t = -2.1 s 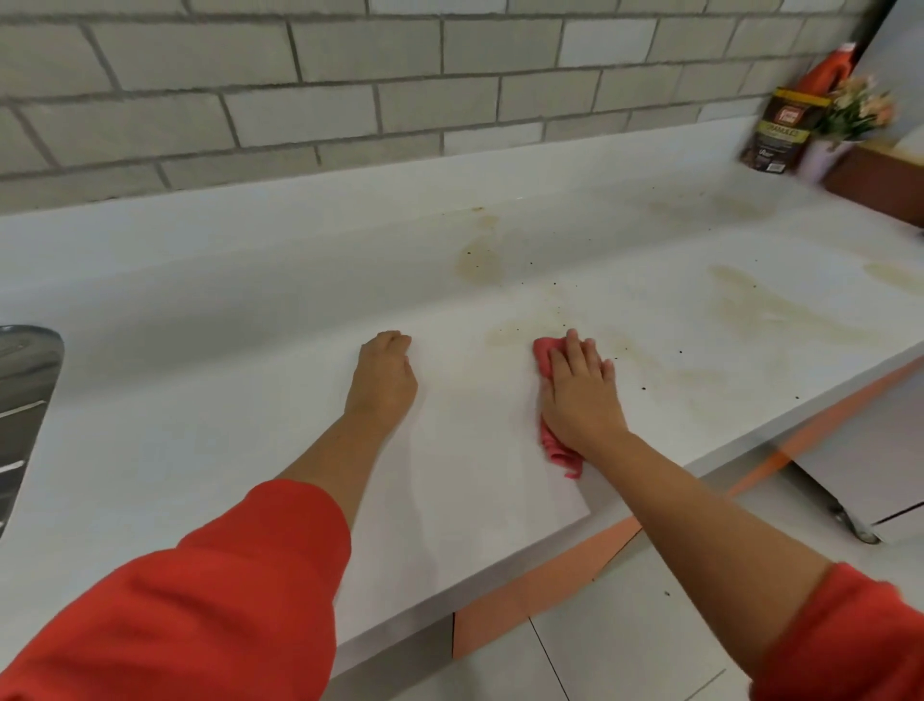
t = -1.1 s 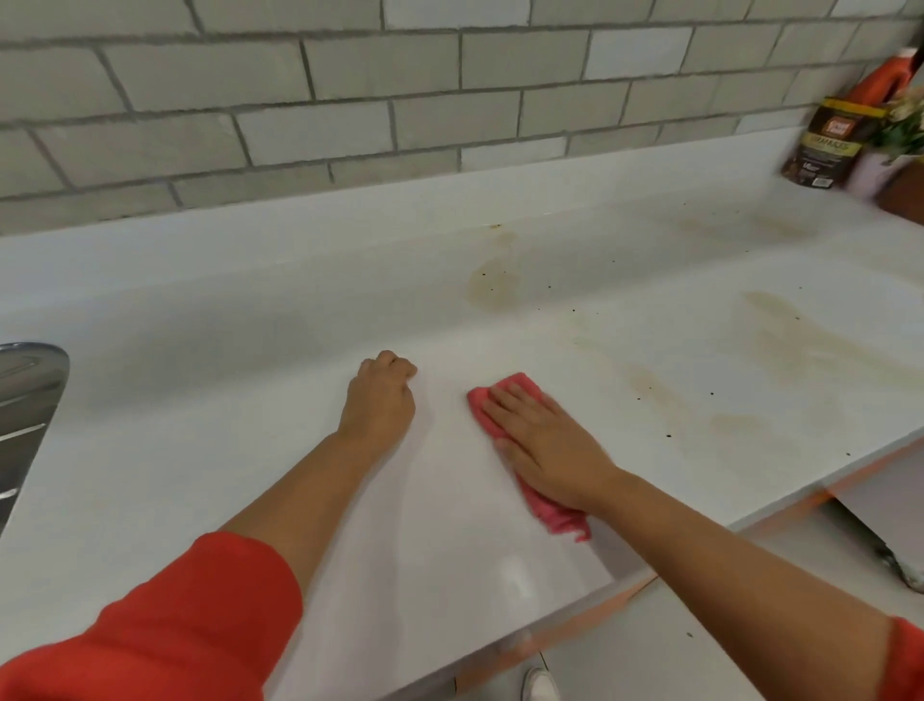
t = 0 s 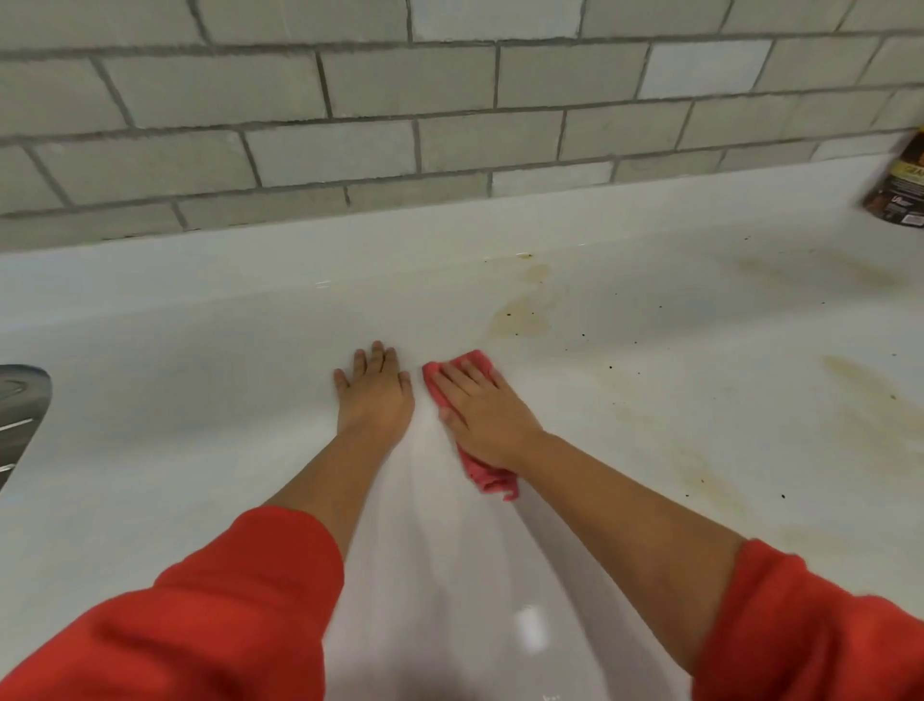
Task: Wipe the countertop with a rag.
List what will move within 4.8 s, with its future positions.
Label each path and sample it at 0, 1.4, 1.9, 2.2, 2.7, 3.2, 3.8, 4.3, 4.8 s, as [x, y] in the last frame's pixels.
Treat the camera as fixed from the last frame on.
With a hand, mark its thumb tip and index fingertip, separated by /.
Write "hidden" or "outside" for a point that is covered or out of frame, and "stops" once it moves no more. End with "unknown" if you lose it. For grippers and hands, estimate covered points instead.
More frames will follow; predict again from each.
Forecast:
pink rag: [472, 421] [466, 391] [486, 351] [521, 396] [487, 346] [514, 313] [543, 293] [562, 289] [503, 287]
left hand: [399, 370]/[386, 343] [400, 370]/[386, 343] [400, 370]/[386, 343] [398, 361]/[388, 344] [413, 313]/[400, 294] stops
right hand: [442, 402]/[434, 360] [436, 377]/[426, 342] [457, 333]/[466, 299] [492, 382]/[476, 345] [463, 329]/[459, 299] [490, 294]/[494, 267] [525, 278]/[532, 255] [550, 273]/[550, 259] [483, 267]/[491, 252]

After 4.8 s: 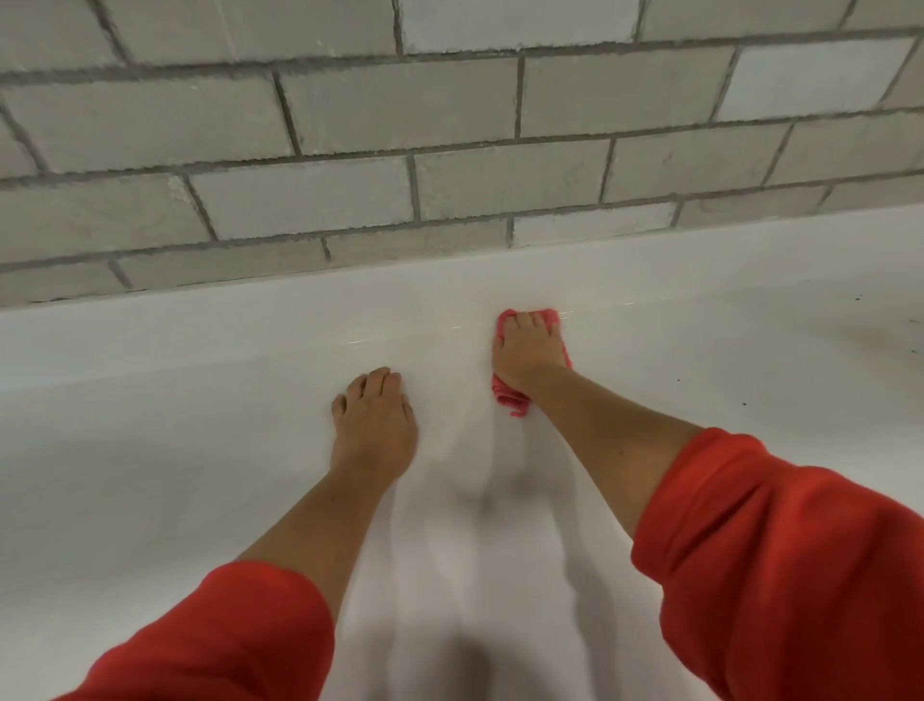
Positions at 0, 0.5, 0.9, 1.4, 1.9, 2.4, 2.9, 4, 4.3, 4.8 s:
pink rag: [525, 358] [582, 361] [527, 355] [597, 339] [459, 425] [493, 470] [447, 383] [497, 437] [525, 407] [495, 416]
left hand: [397, 393]/[393, 368] [397, 391]/[393, 365] [397, 391]/[392, 364] [397, 391]/[392, 364] [382, 388]/[376, 363] [551, 459]/[529, 399] [465, 359]/[416, 325] [542, 428]/[541, 383] [555, 388]/[536, 352] [531, 398]/[524, 361]
right hand: [500, 335]/[511, 313] [557, 337]/[582, 315] [511, 331]/[509, 313] [570, 324]/[602, 305] [431, 397]/[427, 384] [568, 389]/[561, 360] [568, 393]/[559, 356] [753, 400]/[726, 392] [796, 488]/[795, 467] [807, 485]/[810, 450]

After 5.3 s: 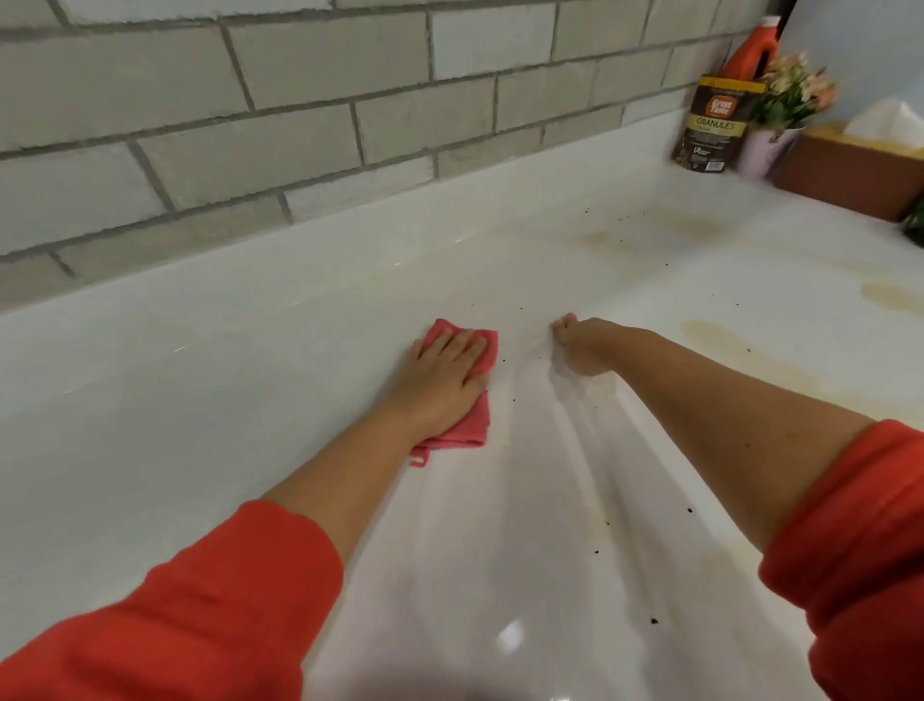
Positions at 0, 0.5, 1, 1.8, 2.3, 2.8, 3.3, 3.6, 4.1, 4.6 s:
pink rag: [453, 387] [426, 385] [433, 408] [553, 495] [552, 536] [725, 631] [850, 627] [741, 587] [748, 653] outside
left hand: [484, 367]/[482, 329] [449, 359]/[436, 326] [453, 378]/[436, 346] [573, 463]/[521, 421] [574, 497]/[529, 449] [756, 588]/[705, 511] outside/[872, 524] [790, 547]/[724, 479] outside/[748, 606] outside/[915, 478]
right hand: [569, 346]/[570, 308] [552, 361]/[564, 319] [592, 373]/[566, 353] [718, 414]/[676, 411] [800, 459]/[745, 457] [841, 458]/[775, 465] [866, 461]/[793, 467] [856, 441]/[788, 450] [832, 447]/[768, 454] [888, 400]/[819, 399]

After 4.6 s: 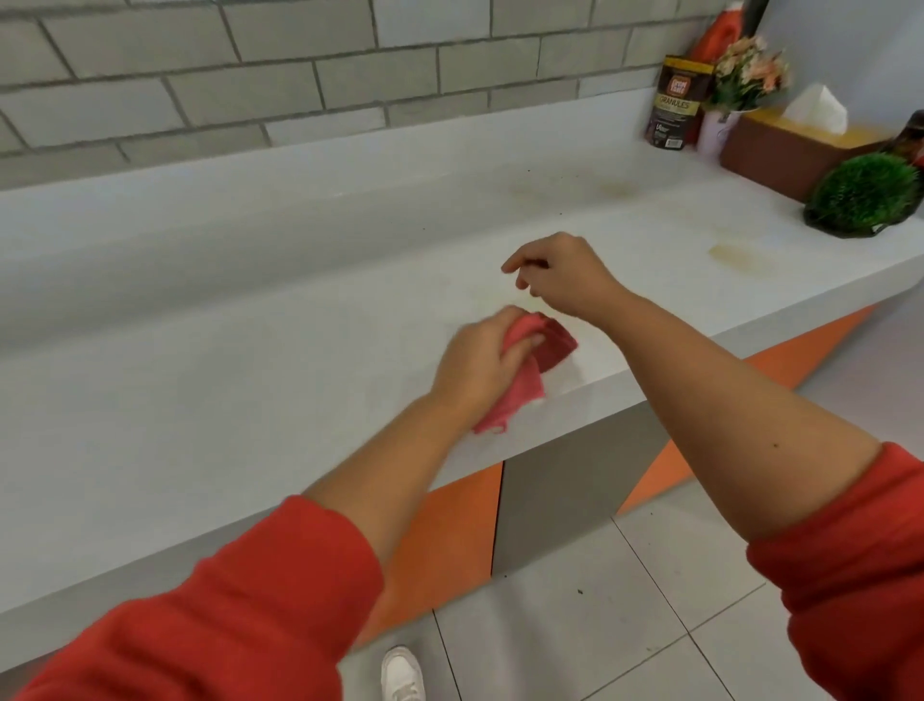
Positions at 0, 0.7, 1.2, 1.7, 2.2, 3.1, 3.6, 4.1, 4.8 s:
pink rag: [523, 364] [334, 355] [347, 331] [354, 312] [439, 326] [519, 404] [476, 409] [431, 364] [401, 283]
left hand: [537, 331]/[535, 315] [361, 350]/[332, 314] [364, 313]/[355, 288] [377, 296]/[375, 278] [460, 311]/[461, 288] [534, 420]/[556, 379] [509, 399]/[508, 357] [452, 342]/[439, 308] [417, 264]/[407, 246]
right hand: [537, 267]/[506, 267] [488, 318]/[465, 323] [475, 312]/[471, 305] [463, 322]/[465, 291] [472, 340]/[469, 298] [558, 337]/[541, 301] [511, 329]/[501, 322] [471, 302]/[460, 295] [469, 294]/[461, 306]

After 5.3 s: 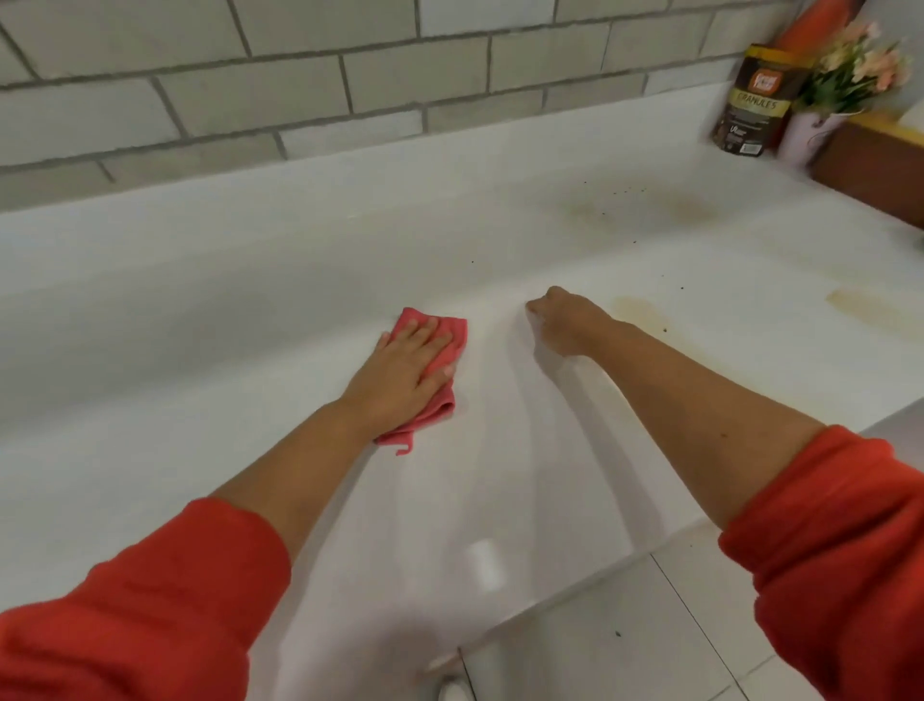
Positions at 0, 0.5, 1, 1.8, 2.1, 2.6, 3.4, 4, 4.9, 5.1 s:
pink rag: [420, 373] [483, 493] [527, 508] [534, 347] [457, 355] [484, 267] [464, 276] [463, 259] [414, 252] [476, 239]
left hand: [450, 364]/[447, 328] [521, 472]/[508, 410] [390, 404]/[400, 382] [397, 329]/[392, 303] [383, 292]/[371, 269] [369, 275]/[359, 260] [369, 275]/[359, 257] [357, 253]/[349, 243] stops
right hand: [550, 322]/[536, 314] [526, 347]/[495, 324] [486, 493]/[485, 427] [507, 325]/[518, 289] [426, 349]/[417, 310] [460, 248]/[468, 226] [433, 257]/[442, 229] [440, 242]/[447, 218] [390, 245]/[375, 225] [451, 224]/[446, 206]

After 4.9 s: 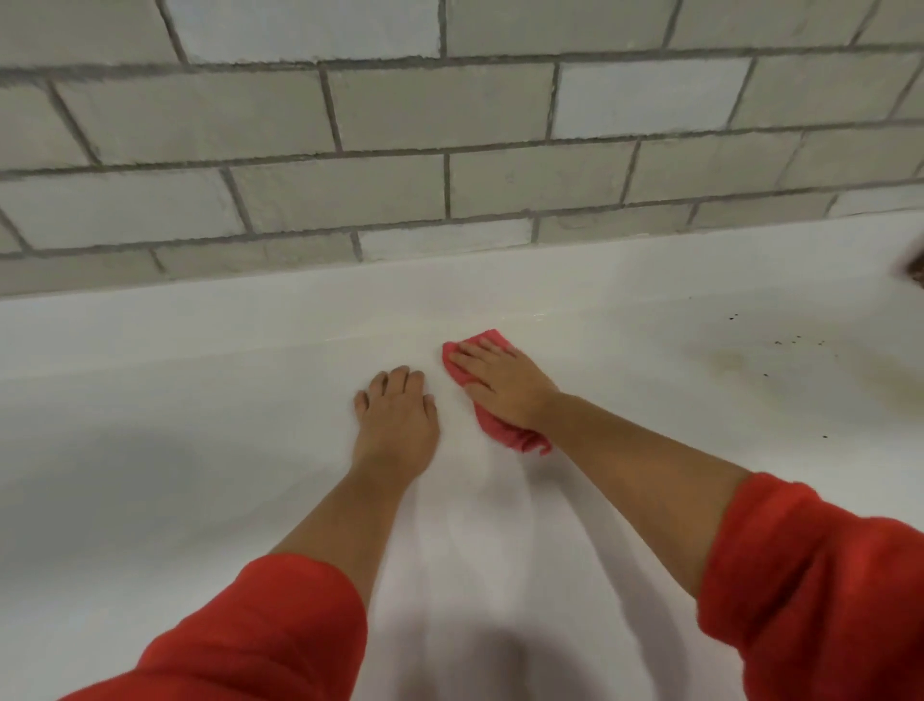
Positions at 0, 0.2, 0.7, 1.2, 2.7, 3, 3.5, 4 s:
pink rag: [495, 390] [578, 384] [601, 548] [555, 580] [634, 648] outside [674, 689] outside
left hand: [424, 391]/[416, 367] [424, 392]/[417, 369] [423, 395]/[417, 377] [423, 394]/[415, 381] [687, 631]/[639, 540] outside [742, 685]/[687, 590] outside
right hand: [466, 379]/[452, 346] [549, 363]/[545, 333] [569, 539]/[539, 488] [520, 559]/[510, 481] outside outside outside outside

